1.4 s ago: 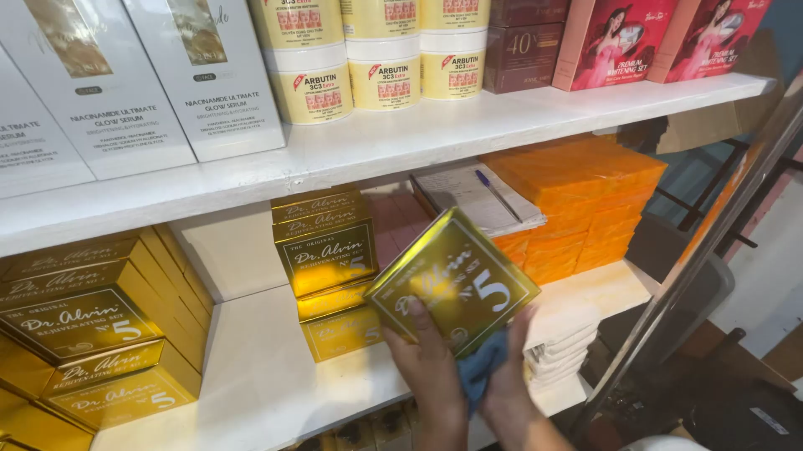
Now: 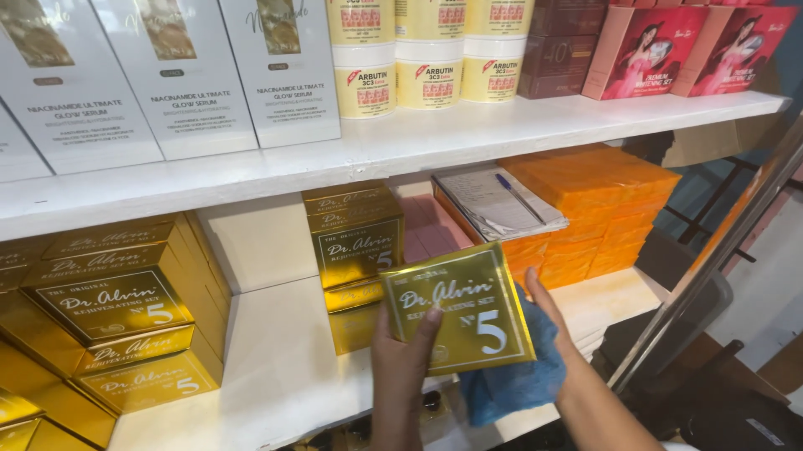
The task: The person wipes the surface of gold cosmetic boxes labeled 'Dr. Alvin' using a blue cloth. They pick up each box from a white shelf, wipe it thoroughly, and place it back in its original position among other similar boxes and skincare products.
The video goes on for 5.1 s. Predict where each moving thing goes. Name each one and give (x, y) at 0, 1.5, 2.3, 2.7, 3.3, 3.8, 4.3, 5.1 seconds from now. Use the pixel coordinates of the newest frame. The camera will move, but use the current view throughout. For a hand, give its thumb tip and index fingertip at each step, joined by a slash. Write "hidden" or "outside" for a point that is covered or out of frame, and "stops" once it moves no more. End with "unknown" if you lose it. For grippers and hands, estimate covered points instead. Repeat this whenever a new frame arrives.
blue cloth: (517, 373) (459, 368) (451, 374) (455, 378) (312, 306) (109, 245) (74, 264) (152, 277)
gold Dr. Alvin box: (458, 311) (388, 326) (378, 336) (361, 336) stops
gold Dr. Alvin box: (108, 293) (108, 293) (108, 293) (108, 293) (108, 293) (108, 293) (83, 266) (119, 268)
left hand: (437, 309)/(416, 287) (388, 346)/(329, 308) (336, 334)/(298, 318) (329, 335)/(291, 316) (189, 292)/(143, 279) (96, 279)/(26, 252) (59, 304)/(0, 270) outside
right hand: (522, 283)/(489, 281) (436, 358)/(442, 316) (449, 369)/(447, 336) (449, 368)/(446, 341) (327, 322)/(325, 268) (109, 250)/(126, 198) (94, 291)/(73, 248) (122, 261)/(120, 212)

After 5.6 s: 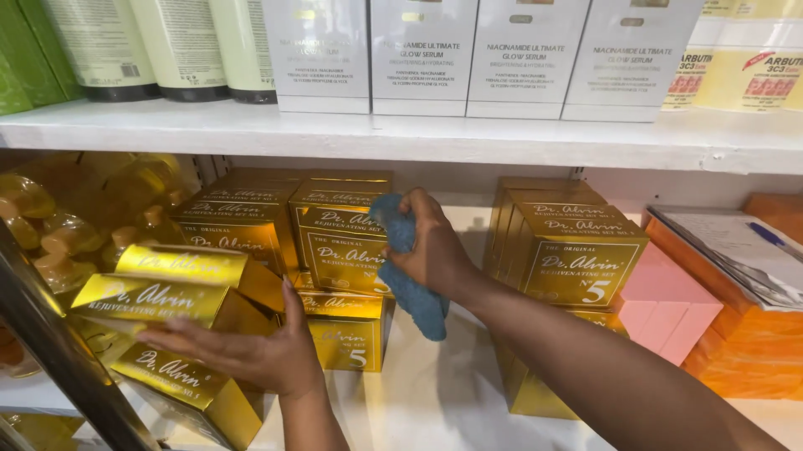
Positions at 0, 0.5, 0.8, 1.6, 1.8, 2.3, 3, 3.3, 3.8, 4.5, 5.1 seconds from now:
blue cloth: (409, 266) (440, 259) (479, 270) outside outside outside outside outside outside outside outside
gold Dr. Alvin box: (346, 251) (375, 248) (407, 260) (615, 331) (723, 329) outside outside outside outside outside outside
gold Dr. Alvin box: (157, 313) (189, 285) (196, 286) (221, 293) stops
gold Dr. Alvin box: (194, 269) (225, 232) stops
left hand: (285, 283)/(165, 339) (280, 265)/(200, 268) (295, 266)/(204, 283) (722, 350)/(623, 262) outside/(758, 261) outside outside outside outside outside outside
right hand: (386, 250)/(402, 209) (414, 240)/(445, 199) (452, 253)/(481, 207) outside outside outside outside outside outside outside outside

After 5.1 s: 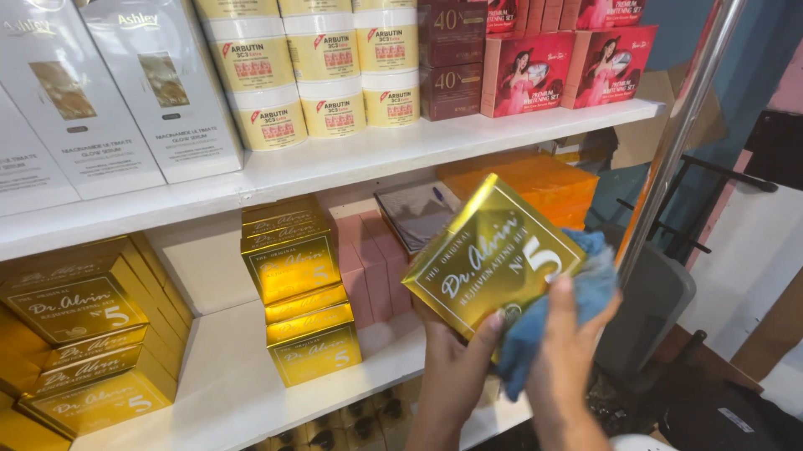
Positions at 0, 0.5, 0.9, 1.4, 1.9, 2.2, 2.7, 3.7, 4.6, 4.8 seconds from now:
blue cloth: (565, 301) (558, 294) (493, 368) (346, 389) (222, 278) (223, 263) (236, 246) (251, 276) (50, 358) (52, 367)
gold Dr. Alvin box: (492, 263) (469, 281) (422, 287) (284, 392) (211, 329) (231, 306) (231, 281) (224, 279) (213, 283) (213, 283)
gold Dr. Alvin box: (100, 392) (100, 392) (100, 392) (100, 392) (100, 392) (100, 392) (100, 392) (100, 392) (66, 393) (72, 390)
left hand: (492, 314)/(433, 268) (451, 305)/(418, 270) (391, 309)/(339, 282) (252, 395)/(230, 372) (193, 338)/(137, 355) (203, 309)/(162, 315) (237, 298)/(164, 280) (210, 301)/(159, 275) (16, 398)/outside (27, 393)/outside
right hand: (562, 280)/(591, 259) (526, 270)/(509, 253) (492, 286)/(462, 279) (316, 359)/(304, 327) (248, 308)/(206, 260) (263, 292)/(207, 266) (267, 273)/(220, 237) (273, 300)/(237, 283) (86, 376)/(34, 340) (92, 392)/(52, 361)

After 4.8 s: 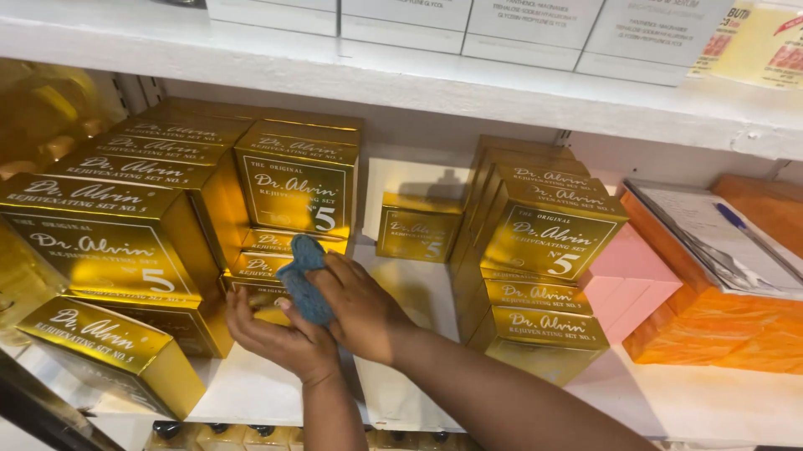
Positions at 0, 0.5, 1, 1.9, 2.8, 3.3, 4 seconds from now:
blue cloth: (305, 278) (353, 326) (450, 374) outside outside outside outside
gold Dr. Alvin box: (266, 291) (299, 309) (371, 343) outside outside outside outside
left hand: (280, 299)/(243, 292) (285, 300)/(242, 289) (299, 322)/(272, 304) outside outside outside outside
right hand: (332, 322)/(309, 271) (346, 340)/(347, 282) (442, 362)/(452, 302) outside outside outside outside

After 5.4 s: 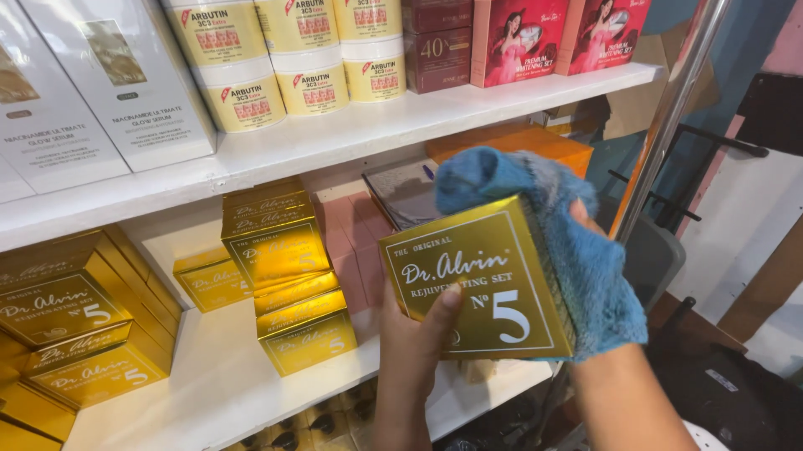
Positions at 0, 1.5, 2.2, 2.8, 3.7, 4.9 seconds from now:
blue cloth: (565, 244) (218, 247) (210, 241) (219, 247) outside (47, 343)
gold Dr. Alvin box: (474, 283) (169, 333) (213, 297) (213, 295) (200, 303) (200, 303)
gold Dr. Alvin box: (56, 301) (56, 301) (56, 301) (56, 301) outside (67, 328)
left hand: (458, 293)/(430, 261) (161, 353)/(93, 364) (203, 323)/(131, 310) (220, 312)/(128, 307) (68, 349)/(2, 352) (54, 371)/outside
right hand: (561, 213)/(526, 197) (240, 269)/(204, 231) (246, 264)/(194, 231) (250, 268)/(200, 258) (17, 317)/outside (56, 342)/(25, 295)

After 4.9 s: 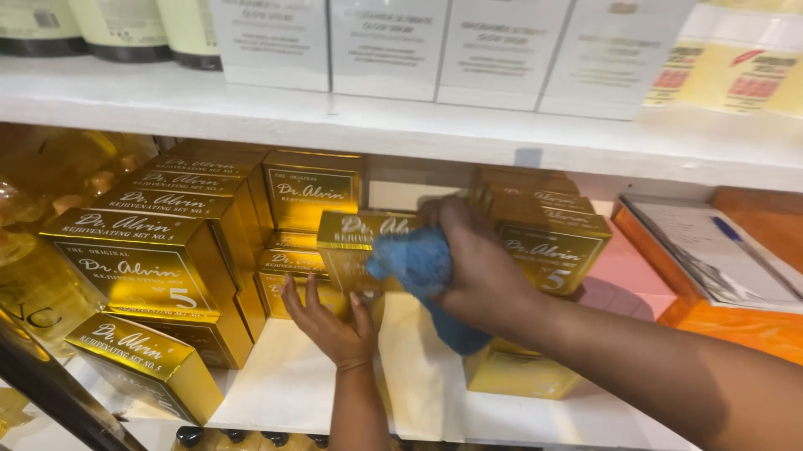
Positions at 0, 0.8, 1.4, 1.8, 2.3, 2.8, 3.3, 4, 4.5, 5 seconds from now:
blue cloth: (424, 276) outside outside outside outside outside outside outside outside outside
gold Dr. Alvin box: (370, 251) (692, 333) outside outside outside outside outside outside (722, 340) (739, 368)
left hand: (351, 290)/(308, 274) outside/(750, 313) outside outside outside outside outside outside outside outside
right hand: (424, 277)/(429, 216) outside outside outside outside outside outside outside outside outside

